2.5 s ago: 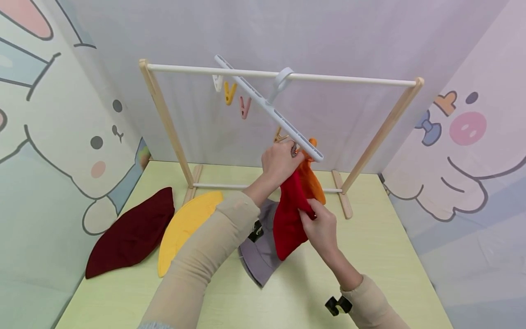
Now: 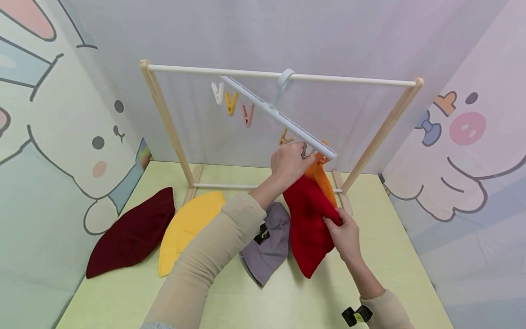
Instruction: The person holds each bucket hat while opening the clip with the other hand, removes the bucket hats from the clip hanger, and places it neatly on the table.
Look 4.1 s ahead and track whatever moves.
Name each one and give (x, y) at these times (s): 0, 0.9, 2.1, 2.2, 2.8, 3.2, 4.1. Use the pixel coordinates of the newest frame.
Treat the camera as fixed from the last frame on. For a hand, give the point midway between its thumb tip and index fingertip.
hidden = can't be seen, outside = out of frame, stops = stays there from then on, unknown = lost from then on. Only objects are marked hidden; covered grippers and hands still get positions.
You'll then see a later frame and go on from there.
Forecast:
red bucket hat: (310, 224) (312, 224) (312, 235) stops
right hand: (328, 218) (333, 218) (337, 233) (337, 234) (340, 235) (341, 233) (343, 223)

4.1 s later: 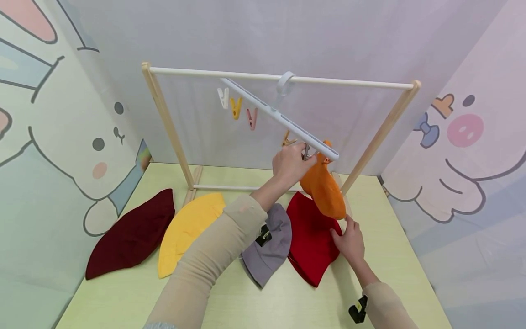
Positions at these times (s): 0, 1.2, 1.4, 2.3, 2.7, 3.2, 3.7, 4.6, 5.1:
orange bucket hat: (324, 188) (324, 188) (324, 189) (324, 188) (329, 191) (332, 194) (331, 196) (323, 201) (320, 206)
right hand: (342, 224) (337, 211) (337, 211) (352, 198) (359, 194) (361, 196) (360, 199) (352, 208) (346, 213)

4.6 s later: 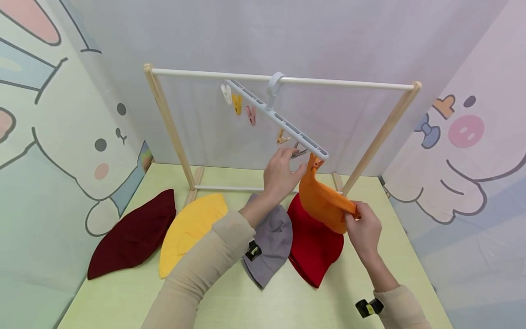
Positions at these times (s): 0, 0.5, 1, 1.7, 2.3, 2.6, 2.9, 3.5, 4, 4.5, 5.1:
orange bucket hat: (322, 201) (319, 206) (316, 210) (311, 212) stops
left hand: (304, 157) (312, 163) stops
right hand: (352, 209) (346, 213) (342, 218) (331, 226) (331, 225) (331, 226) (331, 226) (332, 226) (333, 229) (332, 232) (331, 227)

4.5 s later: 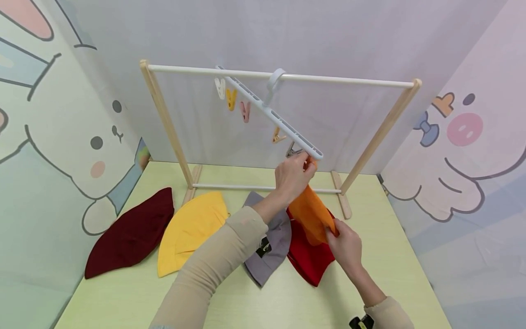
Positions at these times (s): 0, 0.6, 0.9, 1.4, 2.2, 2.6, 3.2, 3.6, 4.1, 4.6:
orange bucket hat: (311, 214) (311, 212) (312, 211) (317, 212) (330, 212) (335, 214) (349, 214) (358, 215) (369, 214) (380, 216)
right hand: (331, 231) (330, 225) (330, 220) (335, 214) (349, 209) (355, 210) (372, 209) (382, 209) (397, 208) (408, 210)

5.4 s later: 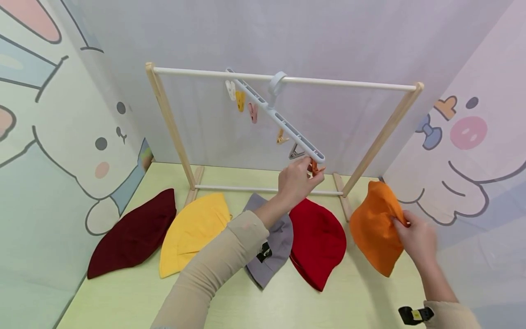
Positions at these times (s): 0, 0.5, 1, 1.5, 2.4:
orange bucket hat: (377, 228) (372, 234) (372, 236) (376, 236) (379, 240)
right hand: (400, 221) (394, 227) (396, 233) (405, 242) (409, 253)

